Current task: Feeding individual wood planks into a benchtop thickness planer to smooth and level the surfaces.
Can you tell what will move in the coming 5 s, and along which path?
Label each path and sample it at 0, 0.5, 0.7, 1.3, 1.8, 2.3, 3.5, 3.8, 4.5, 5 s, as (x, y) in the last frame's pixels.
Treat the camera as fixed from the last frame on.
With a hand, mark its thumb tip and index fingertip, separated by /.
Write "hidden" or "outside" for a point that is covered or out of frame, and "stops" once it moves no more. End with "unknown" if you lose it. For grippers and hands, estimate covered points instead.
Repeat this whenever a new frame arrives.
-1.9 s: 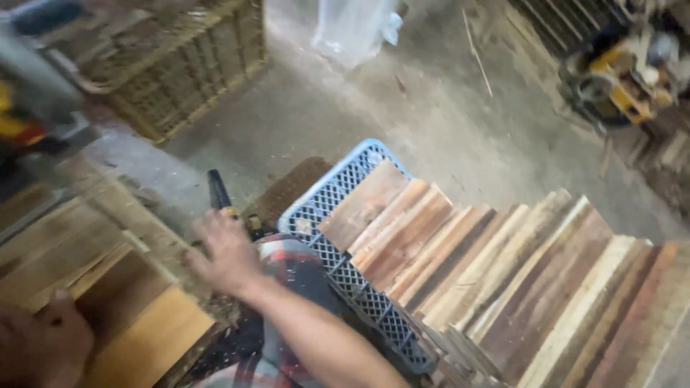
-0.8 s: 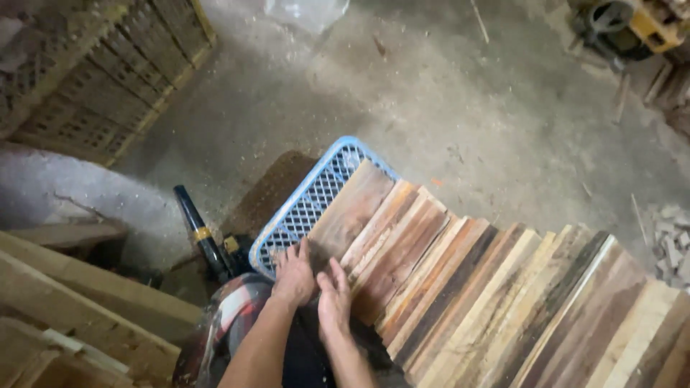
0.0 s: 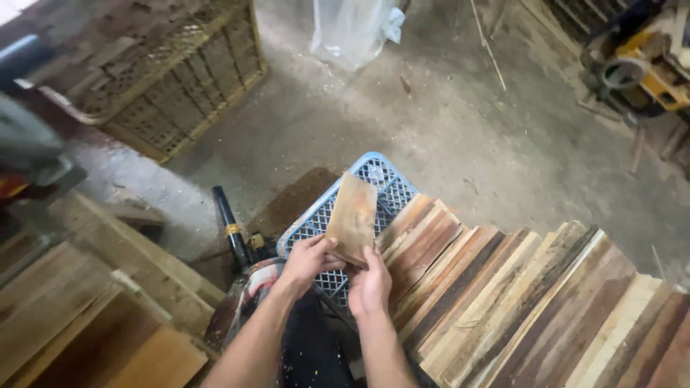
grey-brown wood plank: (353, 219) (221, 286) (96, 357) outside outside outside outside outside outside outside
left hand: (340, 237)/(335, 233) (241, 323)/(238, 295) (167, 379)/(159, 347) outside outside outside outside outside outside outside
right hand: (367, 245)/(374, 236) (270, 301)/(277, 265) (191, 344)/(190, 303) outside outside outside outside/(3, 355) (11, 341)/outside (39, 384)/(33, 324) outside/(14, 332)

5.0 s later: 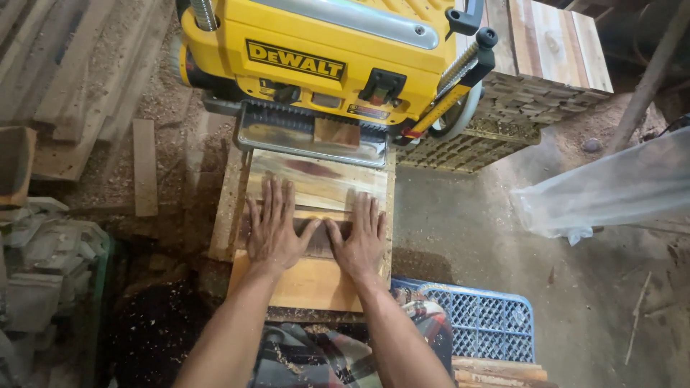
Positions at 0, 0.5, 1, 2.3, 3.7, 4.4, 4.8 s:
left hand: (321, 220)/(291, 183) (322, 205)/(299, 170) (324, 187)/(302, 149) (309, 177)/(296, 149) (317, 179)/(298, 150) stops
right hand: (322, 222)/(353, 194) (321, 208)/(351, 179) (325, 188)/(358, 162) stops

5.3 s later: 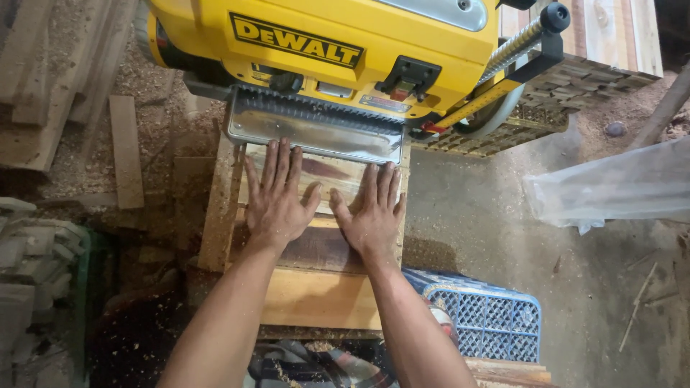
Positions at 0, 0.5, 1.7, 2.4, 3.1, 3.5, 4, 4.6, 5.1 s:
left hand: (320, 185)/(299, 148) (316, 187)/(295, 150) (281, 204)/(272, 174) (210, 201)/(165, 172) (299, 250)/(277, 209) (320, 206)/(316, 168) (253, 188)/(227, 156) (306, 208)/(288, 163) (325, 226)/(309, 227)
right hand: (330, 194)/(372, 164) (349, 158)/(389, 140) (280, 247)/(282, 231) (255, 279)/(260, 252) (396, 247)/(412, 226) (356, 205)/(373, 175) (303, 181)/(343, 161) (418, 210)/(437, 204) (489, 329)/(501, 319)

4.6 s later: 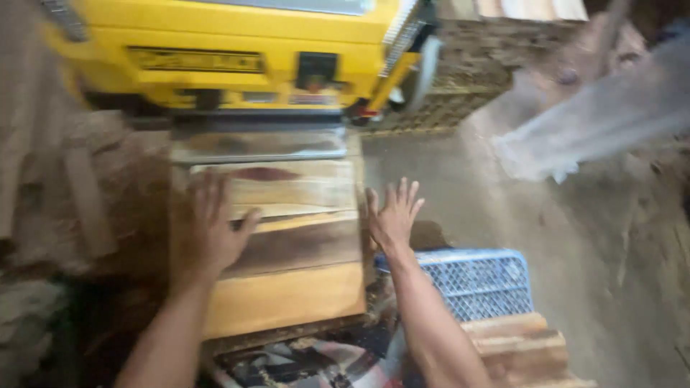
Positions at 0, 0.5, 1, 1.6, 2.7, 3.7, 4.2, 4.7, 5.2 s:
reddish-brown wood plank: (520, 360) (520, 360) (520, 360) (538, 380) (498, 294) (281, 215) (283, 166) (282, 142) (282, 142)
left hand: (255, 213)/(226, 174) (293, 227)/(279, 232) (484, 367)/(479, 351) (491, 382)/(494, 380) (472, 324)/(467, 297) (286, 300)/(262, 257) (279, 211)/(260, 186) (282, 200)/(243, 167) (279, 187)/(240, 153)
right hand: (366, 191)/(386, 182) (468, 289)/(478, 278) (511, 379)/(511, 376) (512, 382)/outside (484, 344)/(485, 326) (295, 298)/(319, 253) (292, 210)/(309, 182) (287, 198)/(322, 156) (280, 192)/(313, 146)

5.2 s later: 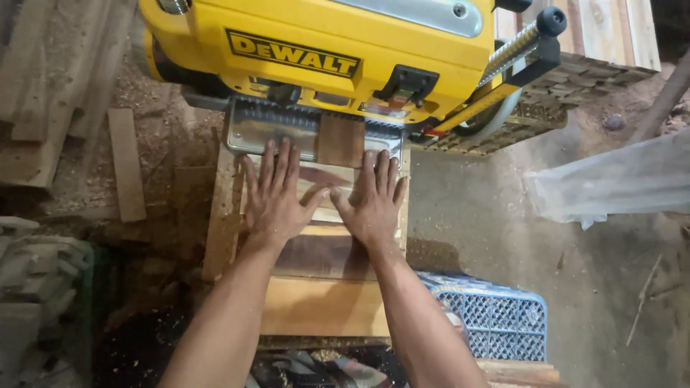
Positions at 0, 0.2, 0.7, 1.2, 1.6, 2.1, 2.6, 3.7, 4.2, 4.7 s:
reddish-brown wood plank: (341, 141) (341, 141) (340, 135) (340, 126) (342, 125) (340, 117) hidden hidden hidden hidden
right hand: (327, 192)/(370, 152) (331, 186)/(367, 152) (351, 155)/(366, 138) (347, 137)/(373, 138) (339, 161)/(356, 137) (341, 157)/(350, 124) (345, 199)/(366, 165) (349, 197)/(375, 162) stops

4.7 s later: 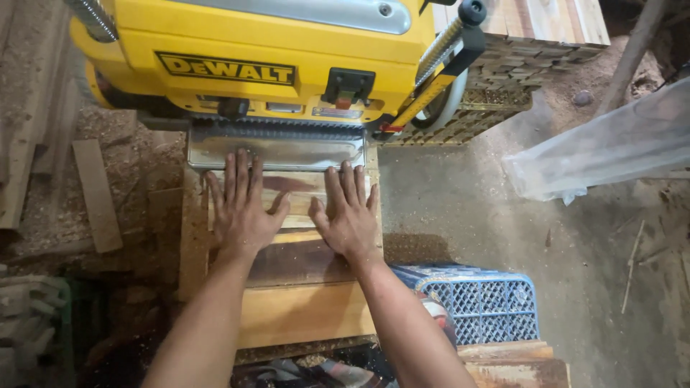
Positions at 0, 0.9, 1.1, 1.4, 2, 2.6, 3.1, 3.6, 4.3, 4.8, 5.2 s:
orange wood plank with pale patch: (517, 375) (517, 375) (517, 375) (517, 375) (520, 386) (537, 384) (491, 348) (496, 319) (309, 229) (304, 212) (301, 187)
left hand: (287, 195)/(258, 156) (278, 208)/(268, 205) (309, 230)/(299, 206) (474, 339)/(463, 305) outside/(483, 363) outside/(503, 378) (495, 377)/(479, 351) (485, 365)/(468, 336) (308, 316)/(281, 284) (298, 305)/(276, 275) (292, 254)/(274, 230)
right hand: (313, 204)/(334, 168) (339, 301)/(350, 272) (410, 325)/(417, 296) (484, 377)/(489, 371) (450, 384)/(464, 383) outside outside/(497, 384) (495, 376)/(499, 360) (329, 311)/(344, 276) (326, 302)/(343, 274) (321, 252)/(333, 234)

